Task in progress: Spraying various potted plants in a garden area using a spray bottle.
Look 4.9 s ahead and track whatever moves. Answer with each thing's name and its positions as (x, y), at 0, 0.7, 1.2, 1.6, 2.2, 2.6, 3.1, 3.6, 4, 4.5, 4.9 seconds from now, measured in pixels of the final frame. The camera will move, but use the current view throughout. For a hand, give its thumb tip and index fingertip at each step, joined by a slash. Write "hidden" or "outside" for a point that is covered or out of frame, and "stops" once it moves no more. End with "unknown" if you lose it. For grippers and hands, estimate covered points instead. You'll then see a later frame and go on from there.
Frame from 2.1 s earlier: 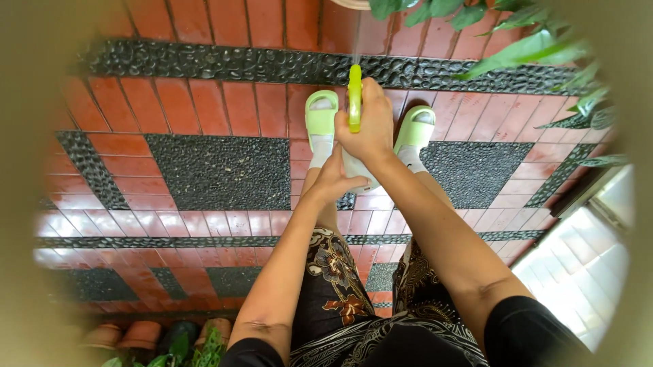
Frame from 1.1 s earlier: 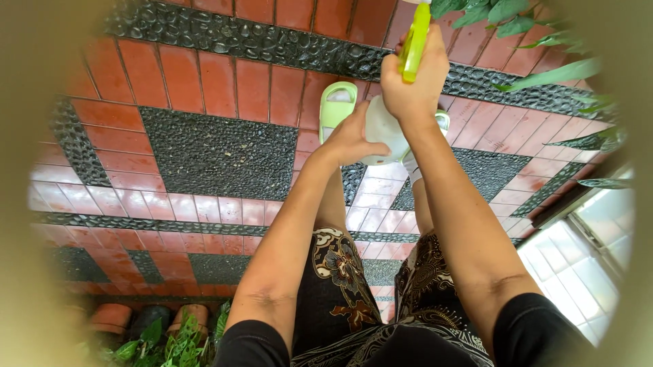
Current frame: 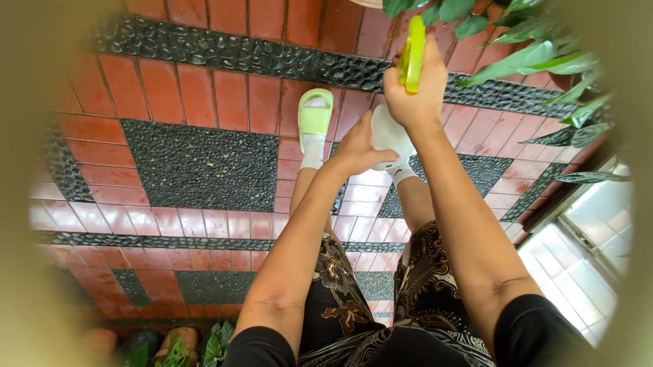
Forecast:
white spray bottle with yellow-green trigger head: (398, 114) (541, 153) (601, 46) (595, 28) (623, 44) (546, 202) (360, 323) (352, 291) (226, 160) hidden hidden
left hand: (396, 160)/(381, 116) (490, 202)/(482, 134) (550, 120)/(539, 50) (554, 101)/(540, 29) (556, 119)/(550, 40) (486, 225)/(486, 148) (330, 309)/(305, 234) (341, 296)/(293, 188) (284, 218)/(225, 72) unknown
right hand: (397, 68)/(406, 51) (595, 119)/outside outside outside outside (599, 192)/outside (352, 353)/(425, 326) unknown

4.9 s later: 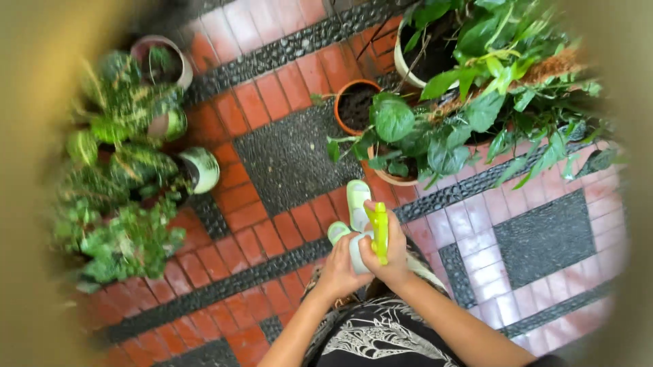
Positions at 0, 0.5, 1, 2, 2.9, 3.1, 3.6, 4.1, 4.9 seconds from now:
white spray bottle with yellow-green trigger head: (369, 245) (342, 199) (313, 179) (315, 177) (321, 171) (321, 168) (331, 139) (371, 77) (370, 39)
left hand: (373, 271)/(358, 232) (342, 239)/(332, 203) (299, 212)/(298, 182) (307, 203)/(305, 185) (309, 194)/(310, 177) (308, 194)/(310, 176) (321, 181)/(318, 149) (361, 130)/(355, 89) (360, 87)/(357, 58)
right hand: (366, 235)/(374, 203) (341, 182)/(347, 159) (317, 155)/(329, 142) (320, 149)/(327, 144) (330, 143)/(338, 140) (328, 140)/(338, 135) (333, 113)/(350, 92) (358, 24)/(391, 3) outside

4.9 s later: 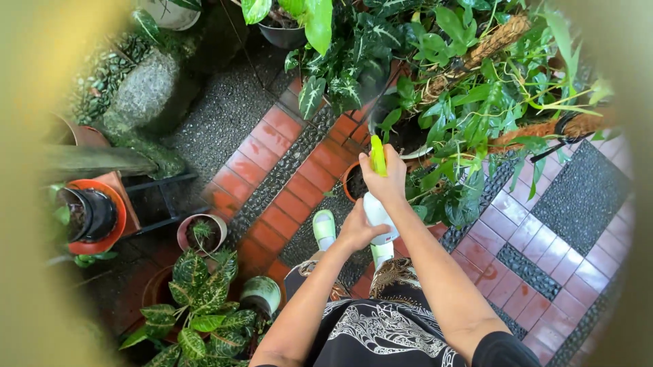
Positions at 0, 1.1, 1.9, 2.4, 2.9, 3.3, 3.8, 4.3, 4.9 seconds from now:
white spray bottle with yellow-green trigger head: (379, 197) (398, 163) (326, 151) (312, 150) (339, 175) (350, 183) (305, 111) (277, 84) (270, 70)
left hand: (389, 229)/(371, 202) (398, 202)/(383, 167) (345, 190)/(325, 158) (327, 191)/(309, 156) (353, 218)/(329, 177) (369, 227)/(343, 185) (327, 166)/(302, 127) (295, 136)/(277, 103) (289, 125)/(273, 92)
right hand: (362, 155)/(375, 157) (393, 114)/(408, 117) (297, 109)/(313, 104) (281, 108)/(298, 108) (307, 145)/(325, 116) (320, 154)/(335, 121) (270, 57)/(284, 38) (245, 16)/(261, 11) (238, 1)/outside

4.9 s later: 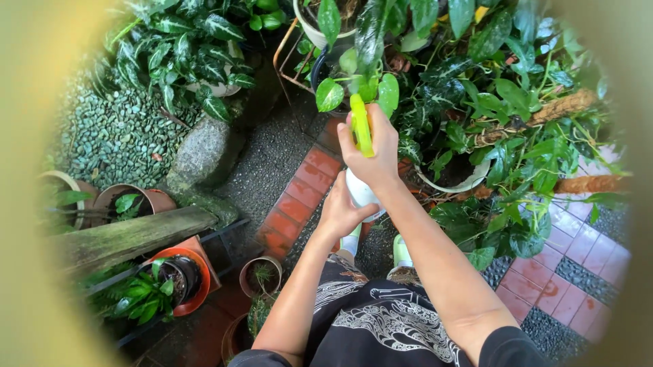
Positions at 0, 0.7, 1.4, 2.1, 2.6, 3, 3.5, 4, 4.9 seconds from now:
white spray bottle with yellow-green trigger head: (363, 168) (450, 147) (462, 147) (485, 194) (436, 283) (359, 357) outside outside outside
left hand: (379, 208)/(356, 176) (446, 194)/(427, 155) (465, 192)/(440, 152) (487, 236)/(454, 189) (449, 297)/(404, 265) (394, 343)/(349, 332) outside outside (376, 362)/(356, 360)
right hand: (343, 125)/(355, 119) (449, 97)/(471, 86) (459, 98)/(480, 90) (478, 168)/(502, 145) (414, 290)/(415, 259) outside/(315, 366) outside outside outside

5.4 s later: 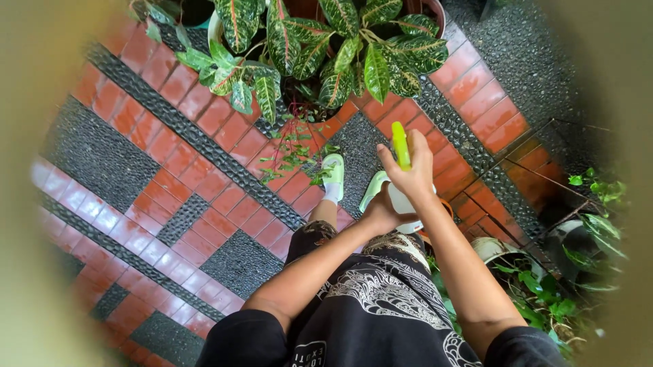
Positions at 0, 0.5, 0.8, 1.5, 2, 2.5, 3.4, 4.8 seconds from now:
white spray bottle with yellow-green trigger head: (404, 183) (401, 194) (381, 206) (379, 209) (381, 252) (322, 277) (188, 260) (215, 200)
left hand: (421, 219)/(392, 180) (424, 228)/(393, 189) (410, 230)/(380, 201) (408, 235)/(378, 203) (389, 269)/(373, 225) (347, 283)/(327, 242) (225, 279)/(211, 235) (231, 229)/(225, 196)
right hand: (383, 145)/(402, 147) (377, 161)/(395, 159) (350, 186)/(363, 172) (349, 187)/(363, 178) (349, 244)/(367, 220) (284, 298)/(284, 270) (141, 253)/(142, 237) (190, 166)/(203, 167)

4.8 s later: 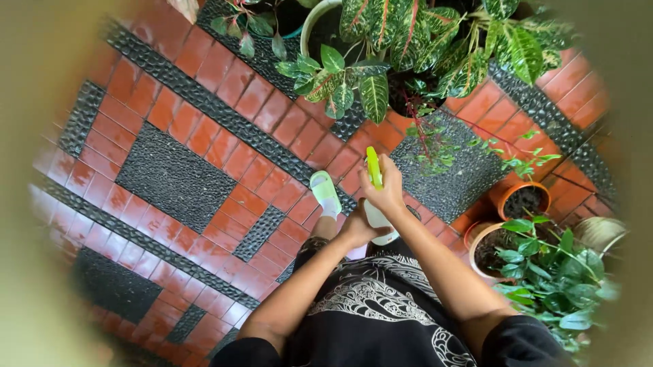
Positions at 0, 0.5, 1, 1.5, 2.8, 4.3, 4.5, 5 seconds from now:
white spray bottle with yellow-green trigger head: (377, 202) (362, 175) (369, 164) (358, 171) (342, 75) (217, 48) (210, 36) (245, 22)
left hand: (391, 231)/(368, 198) (371, 203)/(355, 176) (376, 194)/(362, 168) (367, 204)/(351, 172) (339, 124)/(340, 73) (224, 97)/(232, 62) (219, 89)/(226, 49) (246, 68)/(254, 35)
right hand: (361, 169)/(373, 168) (349, 140)/(362, 141) (356, 130)/(367, 131) (339, 139)/(352, 136) (336, 13)/(352, 21) outside outside outside

